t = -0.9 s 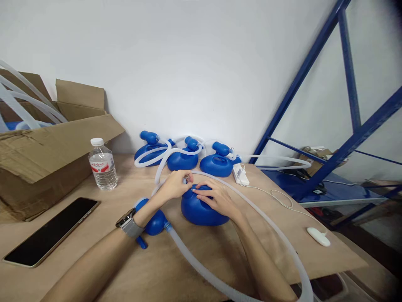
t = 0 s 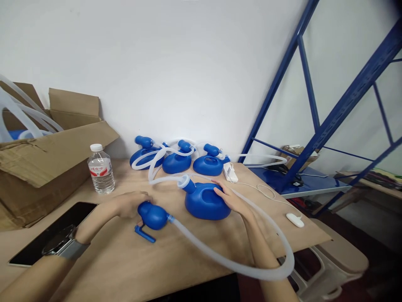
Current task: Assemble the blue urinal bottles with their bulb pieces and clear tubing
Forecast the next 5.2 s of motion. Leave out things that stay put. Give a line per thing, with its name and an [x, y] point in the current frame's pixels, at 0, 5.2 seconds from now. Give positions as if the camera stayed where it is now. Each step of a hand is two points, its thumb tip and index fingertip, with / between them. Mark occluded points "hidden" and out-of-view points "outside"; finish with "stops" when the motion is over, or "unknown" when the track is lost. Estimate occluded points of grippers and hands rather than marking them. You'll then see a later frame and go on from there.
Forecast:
blue urinal bottle: [207, 202] [247, 181]

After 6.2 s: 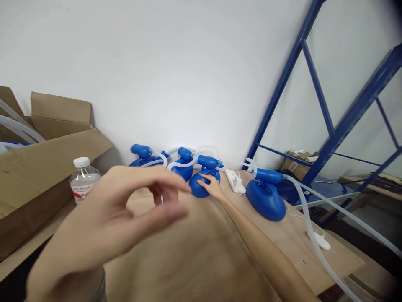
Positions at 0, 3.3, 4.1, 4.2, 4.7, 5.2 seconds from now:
clear corrugated tube: [312, 235] [285, 211] [293, 225] stops
blue urinal bottle: [203, 185] [201, 236] [190, 259] [190, 248] [190, 238] [196, 244]
blue bulb piece: [208, 162] [173, 161] [181, 215] [179, 208] [179, 201] [194, 205]
clear corrugated tube: [221, 165] [286, 154] [265, 181] stops
translucent cap with strap: hidden [142, 180] [166, 222] [165, 213] [165, 202] [139, 230]
left hand: [171, 195]/[169, 192] [175, 178]/[148, 156] [184, 228]/[184, 198] [177, 214]/[178, 189] [166, 181]/[170, 190] [148, 222]/[141, 224]
right hand: [197, 179]/[198, 174] [290, 196]/[289, 193] [173, 241]/[175, 202] [169, 223]/[176, 201] [177, 218]/[180, 200] [194, 224]/[182, 198]

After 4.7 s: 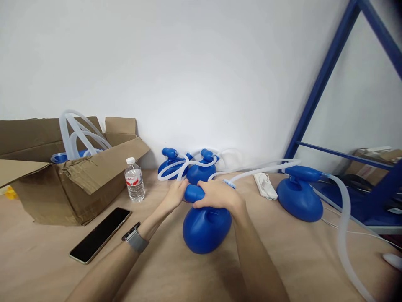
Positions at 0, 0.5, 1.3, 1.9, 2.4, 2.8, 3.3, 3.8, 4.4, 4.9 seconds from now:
blue urinal bottle: [207, 228] [211, 234] [214, 235] [212, 231] [211, 227] stops
blue bulb piece: [197, 194] [208, 198] [206, 203] [202, 197] [200, 178] [187, 161] [187, 156] [186, 157] [191, 158] [203, 176]
clear corrugated tube: [258, 170] [258, 170] [258, 170] [258, 170] [258, 170] [262, 164] [258, 167] [257, 162] [262, 161] [267, 159]
translucent cap with strap: [185, 193] [166, 214] [163, 223] stops
white plastic ring: hidden [195, 198] [191, 202] [174, 208] [163, 212] stops
left hand: [187, 176]/[190, 185] [173, 209]/[169, 210] [195, 201]/[185, 209] [167, 211]/[162, 217] [203, 188]/[200, 167] [185, 169]/[184, 154] [181, 163]/[189, 154] [186, 166]/[182, 151] [186, 167]/[187, 156] [202, 181]/[193, 174]
right hand: [194, 207]/[198, 194] [208, 214]/[199, 191] [209, 221]/[195, 199] [197, 211]/[194, 186] [196, 178]/[197, 169] [215, 154]/[223, 178] [211, 150]/[214, 170] [212, 151]/[216, 168] [223, 147]/[211, 155] unknown

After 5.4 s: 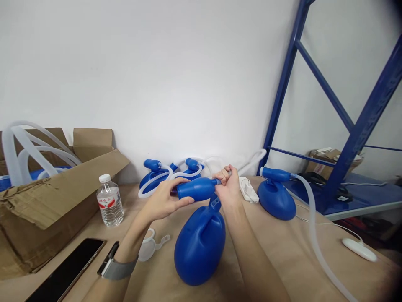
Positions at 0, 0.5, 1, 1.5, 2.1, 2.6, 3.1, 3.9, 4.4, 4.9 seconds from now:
blue urinal bottle: [200, 244] [200, 244] [200, 244] [199, 242] [199, 251] [195, 254] [194, 253] [175, 259] stops
blue bulb piece: [196, 190] [203, 189] [188, 196] [186, 207] [177, 210] stops
clear corrugated tube: [250, 165] [253, 162] [255, 176] [248, 178] [240, 183] [250, 185] [268, 179] [267, 207] stops
white plastic ring: hidden hidden hidden hidden hidden hidden [225, 208] [211, 211] [210, 209] [227, 193]
left hand: [193, 195]/[192, 183] [192, 192]/[193, 183] [185, 200]/[185, 191] [183, 219]/[188, 201] [221, 218]/[205, 198] [216, 230]/[205, 219] [217, 239]/[206, 223] [195, 251]/[194, 210] [194, 251]/[194, 214] [191, 254]/[196, 218]
right hand: [227, 165]/[229, 171] [234, 160]/[238, 168] [232, 161]/[218, 173] [210, 199]/[213, 198] [208, 203]/[209, 204] [222, 183]/[223, 199] [247, 166]/[246, 181] [206, 204]/[215, 214] [204, 202]/[214, 214] [221, 181]/[229, 196]

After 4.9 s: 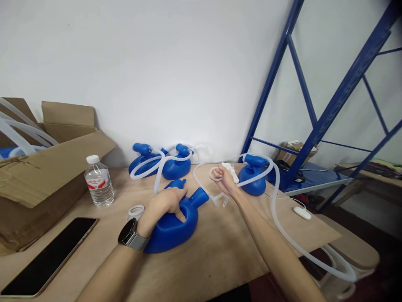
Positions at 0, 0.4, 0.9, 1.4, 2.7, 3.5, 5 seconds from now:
blue urinal bottle: [173, 224] [188, 217] [188, 201] [188, 201] [188, 201] [188, 201] [193, 198]
blue bulb piece: [176, 185] [176, 185] [176, 185] [176, 185] [154, 192] [160, 213] [120, 192]
white plastic ring: [136, 211] [136, 211] [137, 210] [138, 210] [145, 208] [153, 215] [102, 199]
white plastic ring: [216, 174] [206, 188] [198, 198] [147, 225] stops
left hand: [183, 222]/[187, 196] [200, 214]/[206, 197] [169, 201]/[171, 202] [142, 211]/[142, 211] [152, 212]/[151, 197] [163, 219]/[158, 202] [117, 189]/[109, 189]
right hand: [212, 163]/[217, 176] [202, 189]/[213, 198] [191, 204]/[200, 207] [140, 241]/[153, 232] [157, 199]/[153, 187] [156, 223]/[154, 200] [181, 193]/[185, 183]

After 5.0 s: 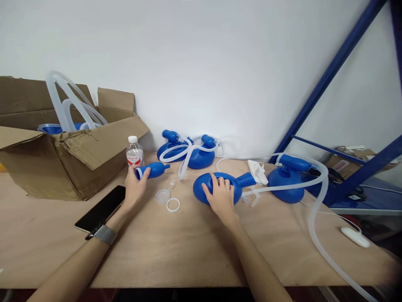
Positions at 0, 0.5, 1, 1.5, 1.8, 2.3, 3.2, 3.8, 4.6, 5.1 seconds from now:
blue urinal bottle: [217, 189] [219, 189] [233, 229] [229, 216] [220, 211] [219, 212] [220, 213] [218, 206] stops
blue bulb piece: [152, 170] [162, 177] [158, 177] [158, 177] [158, 177] [158, 177] [158, 177] [158, 177] [158, 177] [161, 176]
translucent cap with strap: [163, 196] [163, 196] [163, 196] [163, 196] [163, 196] [163, 196] [163, 196] [165, 192] [180, 187] [154, 172]
white plastic ring: [138, 174] [142, 178] [147, 182] [147, 182] [147, 182] [147, 182] [147, 182] [147, 182] [147, 182] hidden
white plastic ring: [173, 205] [173, 205] [176, 204] [179, 203] [175, 186] [191, 190] [190, 196] [189, 184] stops
left hand: [149, 168]/[143, 166] [161, 182]/[158, 174] [181, 214]/[181, 206] [181, 207]/[185, 201] [179, 188]/[181, 176] [193, 191]/[196, 184] [199, 200]/[203, 184] [169, 196]/[171, 193] [178, 190]/[184, 179] [160, 178]/[152, 168]
right hand: [205, 182]/[210, 173] [206, 185]/[210, 176] [243, 196]/[228, 188] [227, 197]/[216, 192] [218, 190]/[209, 190] [209, 196]/[205, 190] [208, 196]/[203, 189] [208, 186]/[208, 185] [208, 184]/[208, 185] [210, 181]/[210, 183]

